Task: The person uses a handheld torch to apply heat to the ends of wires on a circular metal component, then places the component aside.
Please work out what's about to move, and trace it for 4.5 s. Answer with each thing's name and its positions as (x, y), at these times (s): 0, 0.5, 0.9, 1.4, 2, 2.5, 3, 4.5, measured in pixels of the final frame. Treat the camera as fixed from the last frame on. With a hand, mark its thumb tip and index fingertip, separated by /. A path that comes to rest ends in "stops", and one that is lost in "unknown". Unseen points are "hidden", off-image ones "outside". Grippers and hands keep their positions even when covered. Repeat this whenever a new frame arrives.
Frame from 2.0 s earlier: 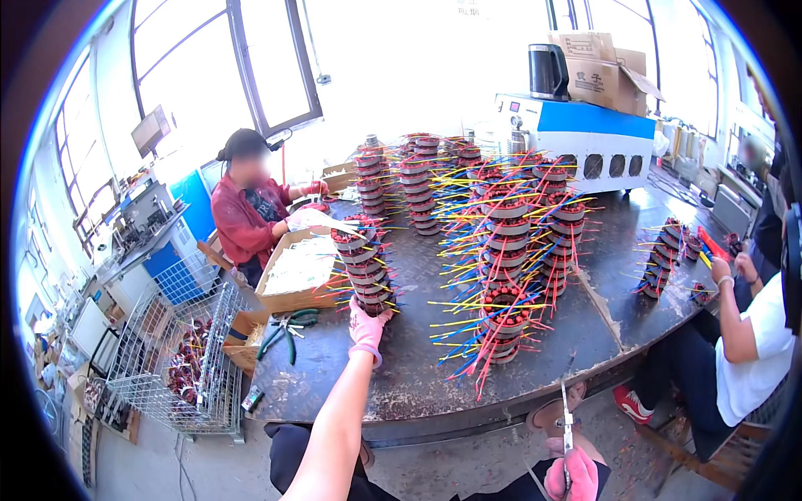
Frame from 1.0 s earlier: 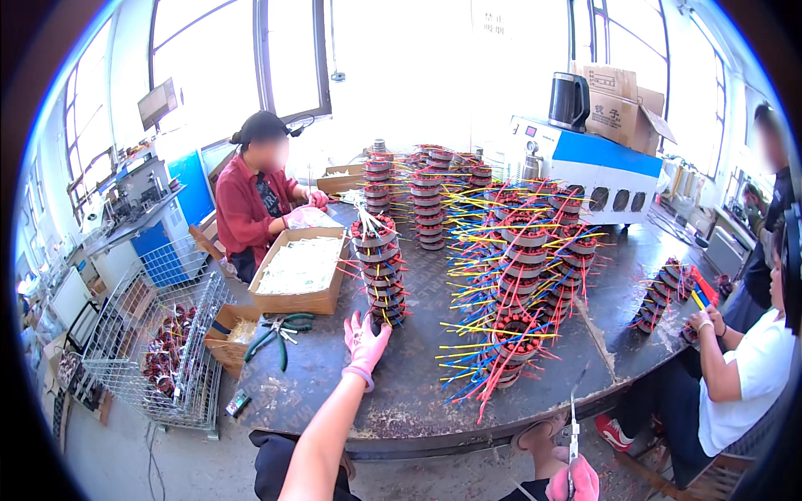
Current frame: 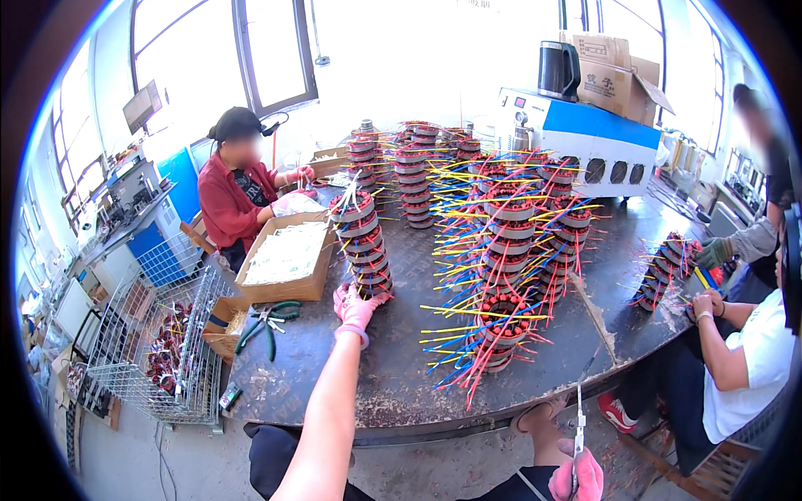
tall stack of wired stators with white sleeves: (362, 247) (370, 245) (367, 239) (360, 238) (356, 219) (357, 209) stops
handheld gas torch: (579, 436) (580, 427) (579, 433) (585, 422) (593, 393) (602, 373) (601, 376) (516, 469)
round copper-wound stator with colored wires: (503, 313) (503, 313) (503, 313) (503, 313) (503, 313) (503, 313) (503, 313) (390, 380)
left hand: (388, 295)/(354, 282) (381, 296)/(358, 273) (395, 285)/(353, 278) (387, 286)/(347, 277) (376, 267)/(344, 256) (371, 254)/(344, 238) (372, 249)/(346, 234) (400, 418)/(396, 346)
right hand: (583, 452)/(560, 441) (582, 445)/(559, 441) (583, 449)/(560, 441) (586, 438)/(564, 431) (594, 407)/(583, 430) (603, 390)/(594, 414) (607, 394)/(594, 421) (520, 486)/(495, 475)

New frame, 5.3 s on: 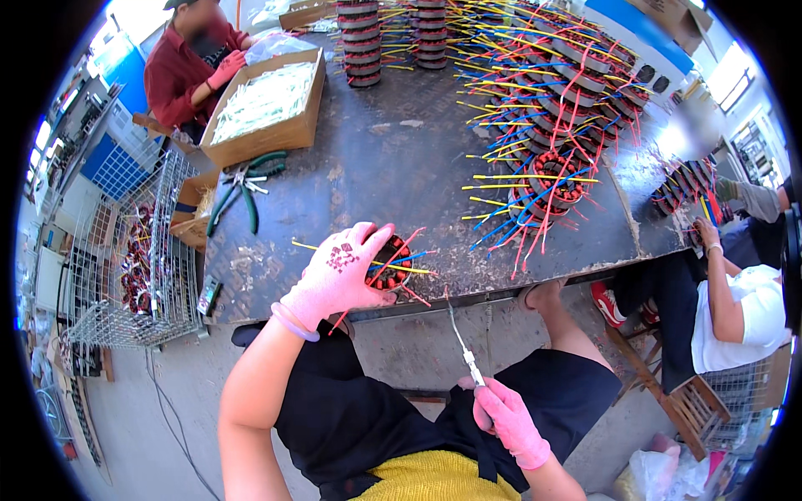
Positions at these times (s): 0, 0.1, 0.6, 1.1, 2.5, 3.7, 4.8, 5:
handheld gas torch: (474, 368) (472, 371) (463, 376) (462, 375) (457, 376) stops
right hand: (480, 391)/(462, 384) (478, 394)/(460, 387) (470, 396)/(453, 391) (467, 396)/(450, 389) (463, 396)/(444, 390) stops

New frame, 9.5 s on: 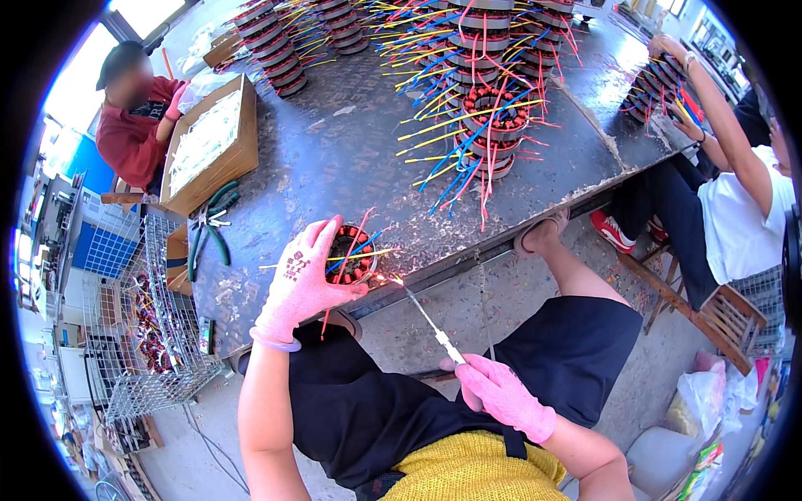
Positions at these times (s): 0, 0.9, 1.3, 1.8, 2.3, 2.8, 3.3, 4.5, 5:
handheld gas torch: (450, 347) (473, 340) (495, 325) (496, 327) (510, 329) (517, 332) (480, 341) (456, 344) (456, 351)
round copper-wound stator with colored wires: (346, 256) (332, 247) (338, 252) (344, 259) (358, 265) (364, 265) (353, 260) stops
left hand: (360, 290)/(336, 218) (355, 279)/(325, 215) (358, 287)/(331, 222) (364, 296)/(336, 229) (385, 311)/(343, 225) (389, 316)/(351, 226) (359, 294)/(356, 221) (361, 302)/(354, 226) (367, 293)/(346, 222)
right hand: (461, 368)/(443, 369) (484, 363)/(464, 359) (507, 348)/(486, 346) (508, 350)/(486, 347) (524, 353)/(498, 349) (529, 356)/(503, 349) (488, 367)/(471, 359) (469, 367)/(451, 364) (468, 374)/(451, 371)

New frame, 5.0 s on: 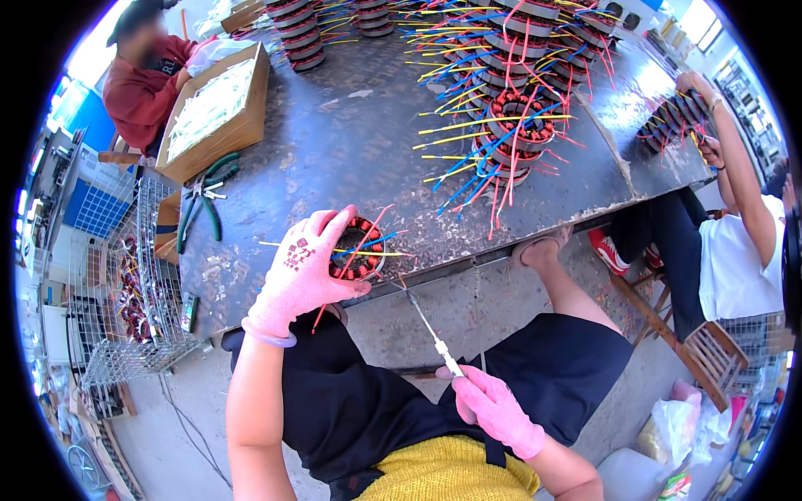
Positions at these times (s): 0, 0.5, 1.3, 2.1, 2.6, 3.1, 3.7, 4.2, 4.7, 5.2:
left hand: (362, 288)/(350, 210) (360, 287)/(350, 208) (359, 287)/(350, 207) (358, 287)/(350, 208) (357, 288)/(349, 208) (357, 287)/(348, 208) (358, 288)/(349, 208) (354, 292)/(362, 214) stops

